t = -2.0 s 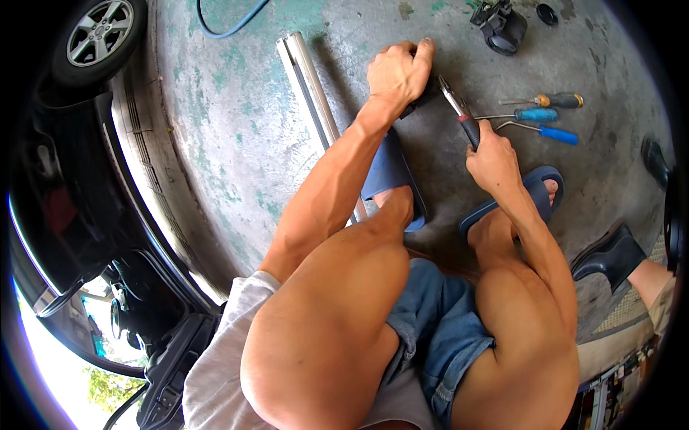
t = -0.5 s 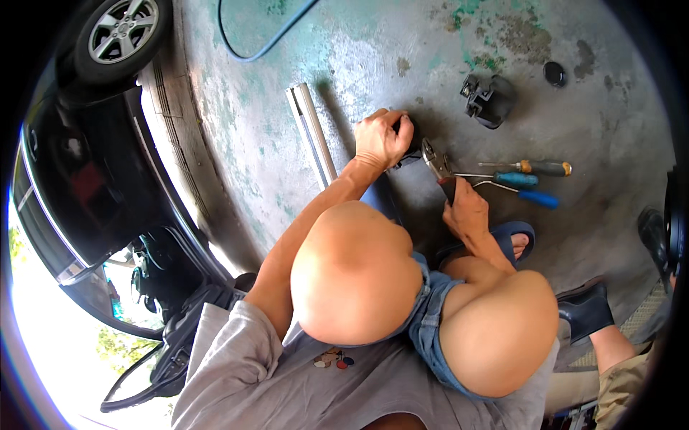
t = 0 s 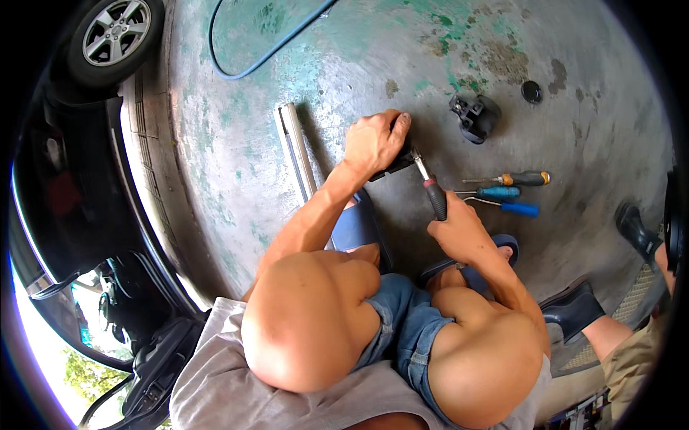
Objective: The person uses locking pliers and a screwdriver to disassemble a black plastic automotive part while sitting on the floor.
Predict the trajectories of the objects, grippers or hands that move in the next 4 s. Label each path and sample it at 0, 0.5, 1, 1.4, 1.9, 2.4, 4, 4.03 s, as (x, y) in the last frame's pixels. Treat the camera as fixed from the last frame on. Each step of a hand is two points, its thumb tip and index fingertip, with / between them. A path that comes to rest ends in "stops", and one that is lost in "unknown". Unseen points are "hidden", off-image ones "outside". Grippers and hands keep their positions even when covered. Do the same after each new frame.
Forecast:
locking pliers with red and black grip: (430, 183) (434, 193) (446, 192) (441, 196) (427, 189) (435, 188) (445, 194) (443, 194)
black plastic automotive mounting part: (398, 153) (369, 149) (371, 156) (372, 158) (368, 158) (373, 155) (389, 153) (390, 154)
left hand: (406, 119)/(396, 122) (376, 171)/(382, 118) (383, 202)/(376, 125) (395, 198)/(372, 128) (389, 187)/(348, 126) (390, 193)/(361, 116) (389, 190)/(385, 117) (391, 189)/(385, 117)
right hand: (436, 222)/(440, 196) (443, 224)/(446, 181) (448, 204)/(448, 166) (443, 211)/(446, 187) (433, 213)/(435, 196) (442, 216)/(441, 194) stops

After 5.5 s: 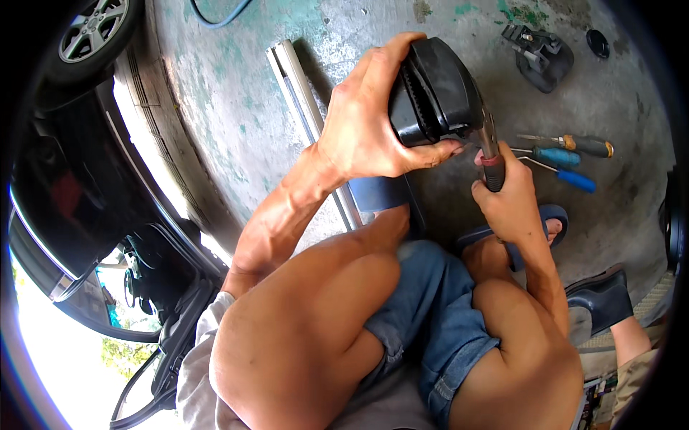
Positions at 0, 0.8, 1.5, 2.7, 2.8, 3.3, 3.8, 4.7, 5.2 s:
black plastic automotive mounting part: (435, 92) (438, 93) (424, 92) (425, 96) (429, 89) (431, 87) (425, 85) (418, 83) (432, 84)
left hand: (445, 147)/(417, 37) (449, 149)/(422, 33) (438, 146)/(411, 34) (443, 154)/(416, 52) (448, 152)/(426, 48) (456, 147)/(418, 41) (443, 138)/(410, 45) (445, 142)/(410, 41) (444, 133)/(421, 33)
right hand: (481, 183)/(483, 163) (485, 180)/(488, 157) (479, 179)/(480, 157) (503, 177)/(510, 148) (499, 179)/(504, 152) (501, 181)/(503, 149) (475, 183)/(480, 164) (494, 180)/(496, 154) (483, 175)/(487, 152)

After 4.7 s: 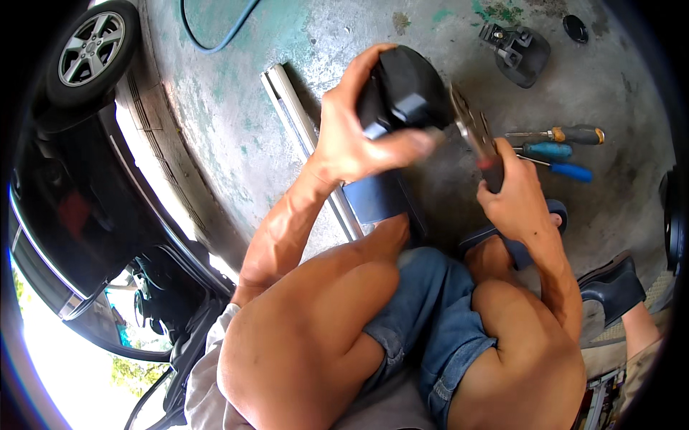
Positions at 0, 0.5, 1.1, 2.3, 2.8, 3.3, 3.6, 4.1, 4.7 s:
locking pliers with red and black grip: (484, 154) (481, 149) (484, 153) (493, 167) (506, 174) (512, 164) (505, 161) (504, 160) (516, 152)
black plastic automotive mounting part: (403, 92) (418, 92) (425, 95) (407, 111) (404, 118) (402, 116) (398, 89) (401, 86) (440, 48)
left hand: (431, 147)/(394, 52) (433, 139)/(403, 44) (438, 139)/(405, 54) (425, 175)/(396, 61) (434, 219)/(367, 41) (454, 186)/(342, 53) (420, 171)/(369, 34) (431, 162)/(381, 32) (464, 106)/(415, 6)
right hand: (488, 181)/(488, 155) (477, 178)/(480, 155) (479, 184)/(481, 163) (491, 191)/(499, 158) (516, 189)/(530, 157) (520, 196)/(541, 173) (512, 194)/(531, 167) (506, 188)/(516, 157) (495, 189)/(503, 164)

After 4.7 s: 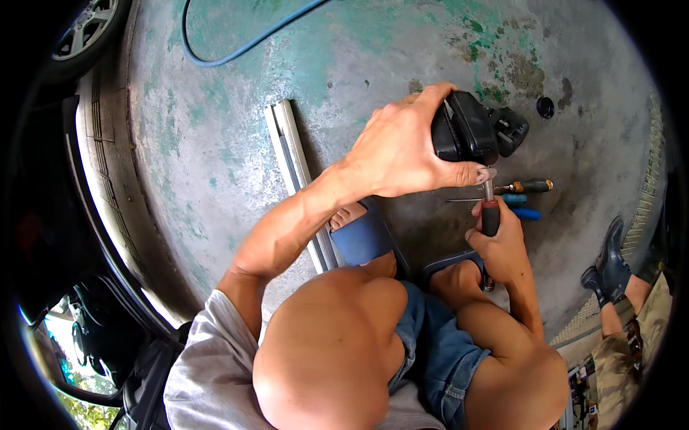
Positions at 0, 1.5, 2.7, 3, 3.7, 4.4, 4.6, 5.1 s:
locking pliers with red and black grip: (490, 202) (465, 210) (458, 238) (454, 241) (472, 223) (418, 104) (409, 86) (380, 82)
black plastic automotive mounting part: (465, 129) (459, 137) (440, 192) (416, 201) (381, 182) (355, 145) (356, 128) (343, 134)
left hand: (478, 175)/(449, 88) (459, 80)/(474, 104) (402, 236)/(459, 179) (403, 258)/(454, 194) (396, 230)/(401, 159) (331, 128)/(341, 99) (318, 101)/(343, 95) (309, 104)/(328, 108)
right hand: (474, 230)/(479, 211) (492, 241)/(450, 232) (454, 310)/(445, 281) (462, 307)/(454, 284) (534, 142)/(499, 187) (434, 30)/(426, 25) (411, 21)/(411, 24) (374, 26)/(374, 30)

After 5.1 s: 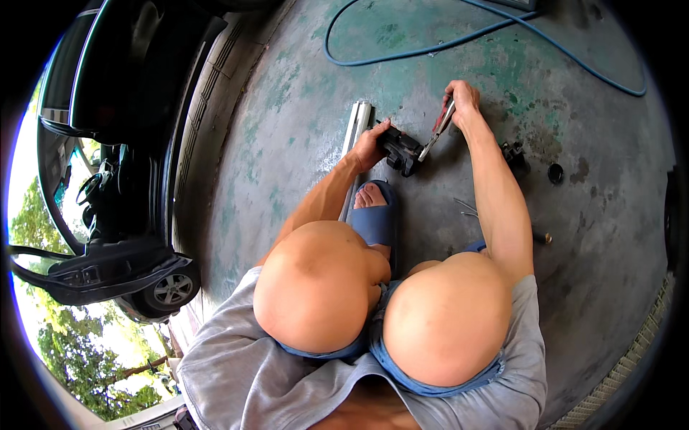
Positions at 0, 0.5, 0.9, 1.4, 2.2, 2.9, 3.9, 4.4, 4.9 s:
locking pliers with red and black grip: (439, 126) (442, 126) (448, 125) (452, 126) (455, 134) (460, 124) (458, 124) (468, 137) (465, 126)
black plastic automotive mounting part: (399, 148) (403, 149) (408, 151) (425, 163) (420, 169) (429, 163) (433, 164) (431, 169) (433, 163)
left hand: (386, 117)/(397, 127) (396, 127)/(404, 137) (396, 129)/(406, 140) (443, 140)/(427, 150) (441, 144)/(428, 153) (446, 141)/(434, 151) (448, 143)/(436, 150) (447, 142)/(435, 147) (448, 141)/(441, 140)
right hand: (448, 86)/(447, 88) (451, 87)/(450, 92) (451, 88)/(449, 93) (450, 90)/(452, 93) (457, 83)/(458, 88) (466, 77)/(464, 74) (461, 80)/(459, 76) (466, 89)/(469, 91) (462, 72)/(466, 77)

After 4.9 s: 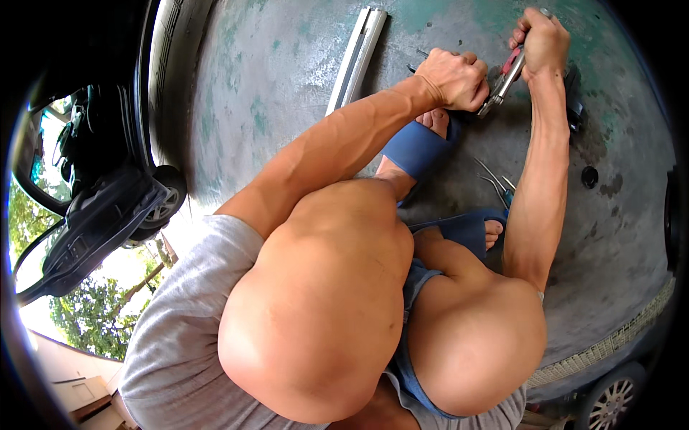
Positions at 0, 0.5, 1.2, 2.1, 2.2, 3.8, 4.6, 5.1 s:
locking pliers with red and black grip: (508, 75) (514, 70) (518, 78) (508, 92) (508, 93) (526, 90) (525, 105) (498, 111)
black plastic automotive mounting part: (455, 102) (456, 95) (457, 113) (456, 128) (455, 130) (462, 116) (456, 141) (446, 149)
left hand: (480, 83)/(471, 77) (487, 80)/(468, 83) (484, 90)/(465, 93) (479, 105)/(459, 107) (476, 105)/(456, 108) (490, 113)/(479, 111) (489, 124)/(461, 120) (469, 126)/(443, 126)
right hand: (525, 13)/(527, 20) (532, 17)/(533, 21) (533, 30)/(532, 27) (522, 44)/(523, 51) (522, 44)/(524, 51) (544, 42)/(540, 38) (548, 63)/(541, 51) (508, 81)/(513, 85)

